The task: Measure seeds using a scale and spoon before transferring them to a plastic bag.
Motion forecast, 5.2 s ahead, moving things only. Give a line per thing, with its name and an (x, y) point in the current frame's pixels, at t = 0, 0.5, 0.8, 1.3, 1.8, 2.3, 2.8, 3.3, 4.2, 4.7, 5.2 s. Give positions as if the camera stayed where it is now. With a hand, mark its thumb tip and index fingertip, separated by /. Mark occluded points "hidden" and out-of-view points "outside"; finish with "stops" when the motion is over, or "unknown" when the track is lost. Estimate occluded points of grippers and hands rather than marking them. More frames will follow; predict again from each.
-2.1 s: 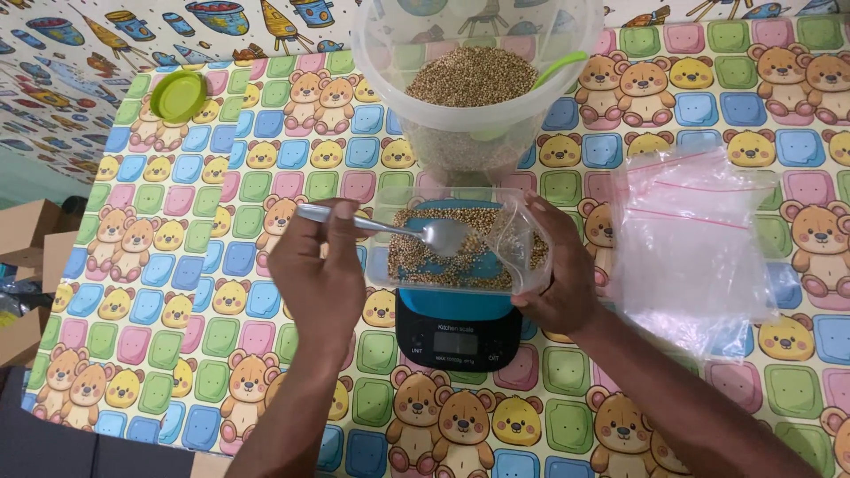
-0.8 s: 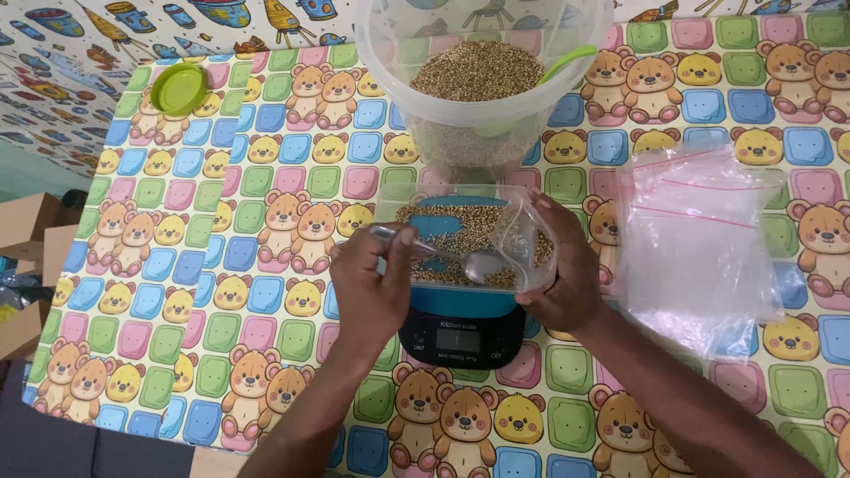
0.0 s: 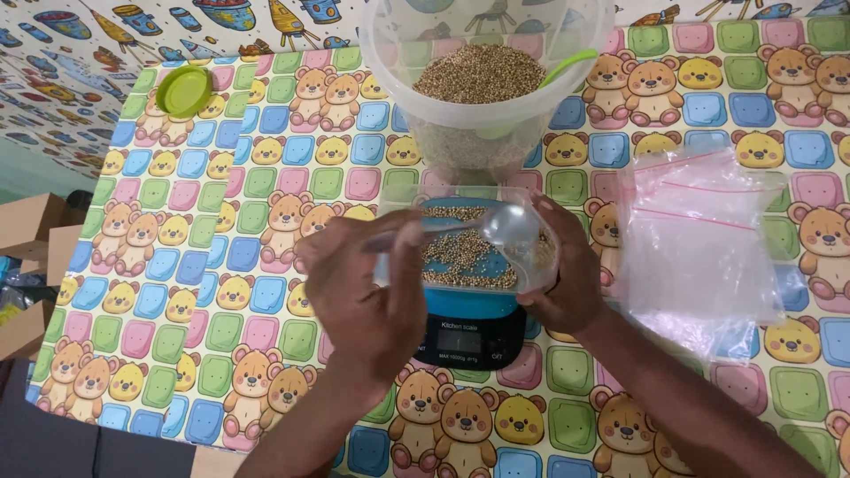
metal spoon: (449, 231) (440, 221) (441, 254) (393, 224) (432, 238) (426, 236) (405, 239) (452, 240) (430, 254) (403, 222) (391, 235)
left hand: (403, 219)/(412, 223) (404, 212)/(418, 215) (416, 230)/(424, 236) (350, 203)/(369, 215) (386, 231)/(400, 235) (406, 235)/(413, 239) (365, 228)/(380, 235) (412, 228)/(422, 236) (391, 231)/(403, 248) (358, 204)/(376, 212) (346, 227)/(358, 226)

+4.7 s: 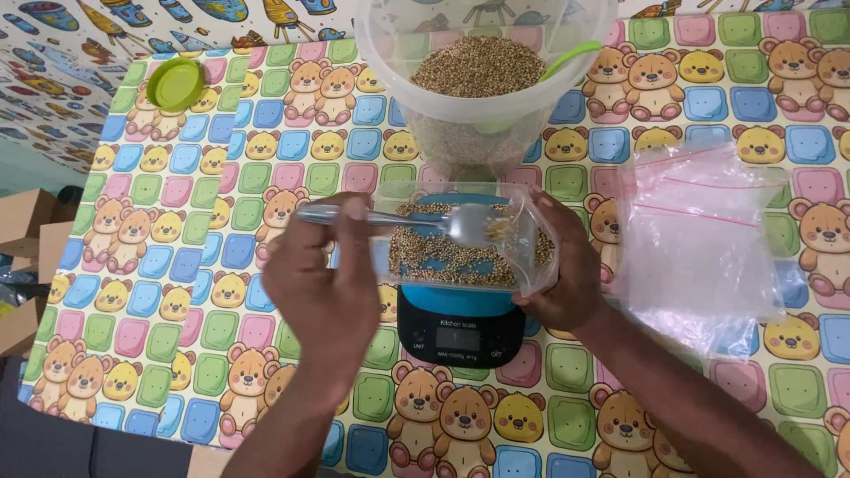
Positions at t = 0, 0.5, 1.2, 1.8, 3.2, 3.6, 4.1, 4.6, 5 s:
metal spoon: (401, 220) (389, 233) (412, 243) (450, 233) (380, 218) (450, 234) (382, 232) (429, 247) (381, 217)
left hand: (355, 202)/(373, 210) (342, 225)/(355, 224) (375, 220)/(392, 238) (416, 219)/(427, 225) (338, 194)/(357, 204) (414, 224)/(416, 221) (348, 221)/(363, 223) (399, 225)/(407, 246) (337, 194)/(357, 201)

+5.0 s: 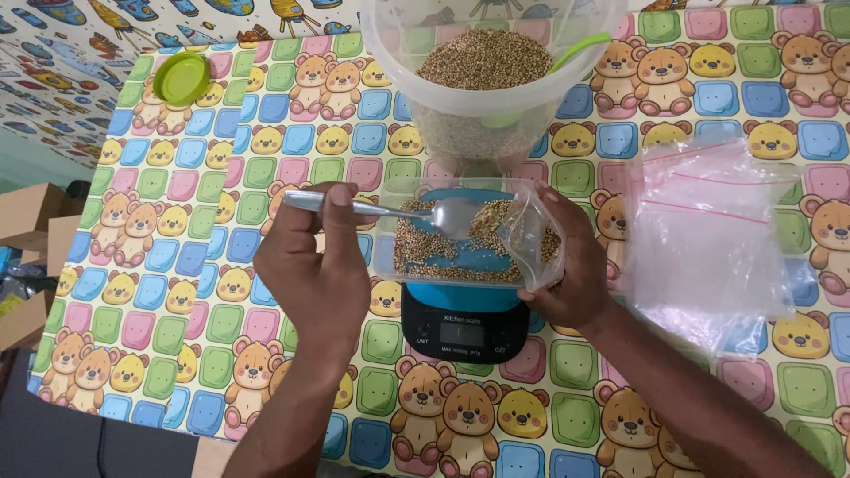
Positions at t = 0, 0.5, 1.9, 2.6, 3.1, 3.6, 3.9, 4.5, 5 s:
metal spoon: (385, 211) (390, 212) (397, 204) (420, 231) (449, 249) (412, 237) (385, 217) (376, 226) (436, 245)
left hand: (341, 188)/(361, 195) (342, 207)/(358, 207) (354, 182)/(374, 193) (416, 250)/(423, 248) (433, 252)/(442, 248) (375, 225)/(390, 233) (348, 202)/(367, 210) (329, 214)/(348, 216) (401, 220)/(411, 233)

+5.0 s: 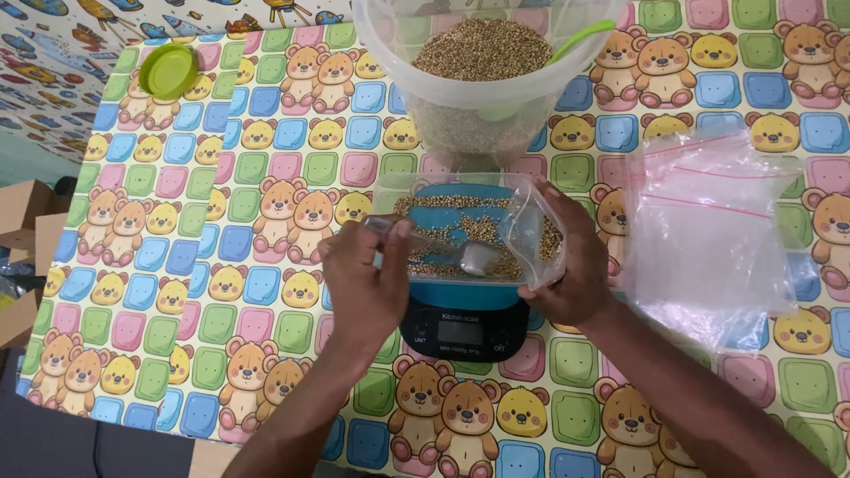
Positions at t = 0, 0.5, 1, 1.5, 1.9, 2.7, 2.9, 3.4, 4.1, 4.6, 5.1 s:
metal spoon: (433, 244) (383, 217) (451, 228) (412, 225) (432, 240) (404, 222) (389, 218) (436, 250) (383, 209) (383, 231) (386, 225)
left hand: (398, 219)/(408, 233) (341, 193)/(361, 209) (414, 221)/(416, 216) (373, 213)/(389, 221) (396, 218)/(408, 237) (347, 216)/(365, 221) (343, 214)/(358, 210) (404, 231)/(413, 240) (340, 194)/(358, 205) (364, 246)/(376, 245) (420, 250)/(405, 270)

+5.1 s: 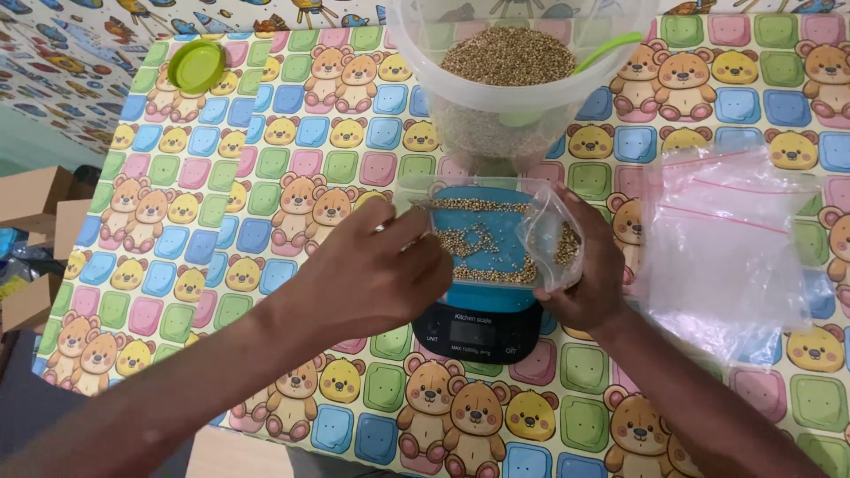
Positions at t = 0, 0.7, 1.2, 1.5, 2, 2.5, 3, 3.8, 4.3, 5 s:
metal spoon: (409, 219) hidden hidden hidden (406, 240) (388, 214) (393, 200) (422, 211) (471, 211) (467, 222)
left hand: (442, 246)/(426, 265) (457, 278)/(439, 285) (450, 281)/(434, 279) (428, 257)/(416, 256) (388, 212)/(393, 228) (347, 185)/(370, 214) (364, 182)/(359, 176) (388, 177)/(404, 196) (450, 192)/(447, 193) (447, 187)/(453, 200)
right hand: (524, 294)/(561, 195) (529, 289)/(545, 196) (526, 291)/(548, 195) (528, 287)/(554, 198) (532, 306)/(551, 208) (530, 310)/(557, 192) (532, 295)/(556, 197) (527, 309)/(561, 186) (531, 291)/(545, 194) (540, 309)/(562, 190)

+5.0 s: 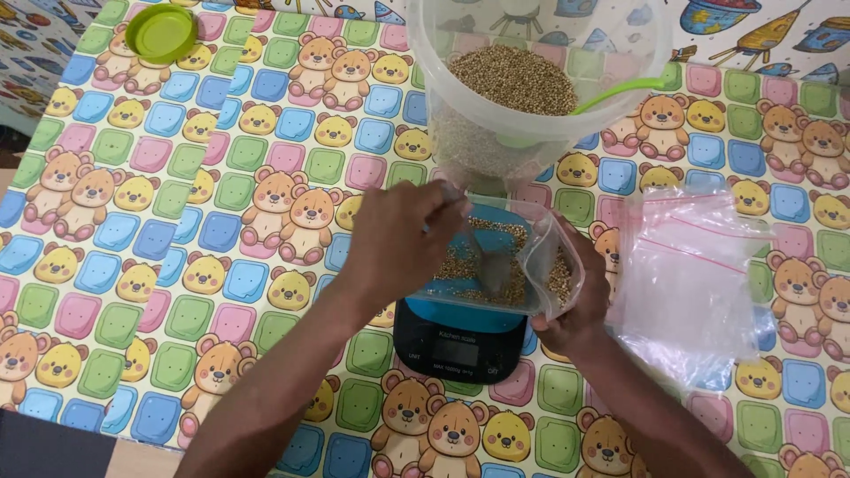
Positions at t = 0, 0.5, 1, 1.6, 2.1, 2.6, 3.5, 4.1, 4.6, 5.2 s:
metal spoon: (474, 242) (433, 199) (499, 236) (411, 269) (439, 278) (370, 249) (400, 224) (429, 220) (467, 248) (429, 180)
left hand: (457, 203)/(460, 216) (408, 159)/(418, 191) (472, 221)/(474, 213) (385, 278)/(391, 268) (410, 278)/(422, 277) (370, 246)/(372, 249) (358, 194)/(377, 213) (404, 186)/(396, 217) (452, 209)/(456, 218) (406, 140)/(417, 151)
right hand: (535, 333)/(560, 213) (525, 324)/(568, 215) (527, 312)/(558, 225) (529, 323)/(564, 230) (515, 338)/(559, 223) (517, 338)/(557, 224) (518, 337)/(556, 224) (531, 328)/(561, 230) (521, 336)/(560, 226) (529, 324)/(559, 229)

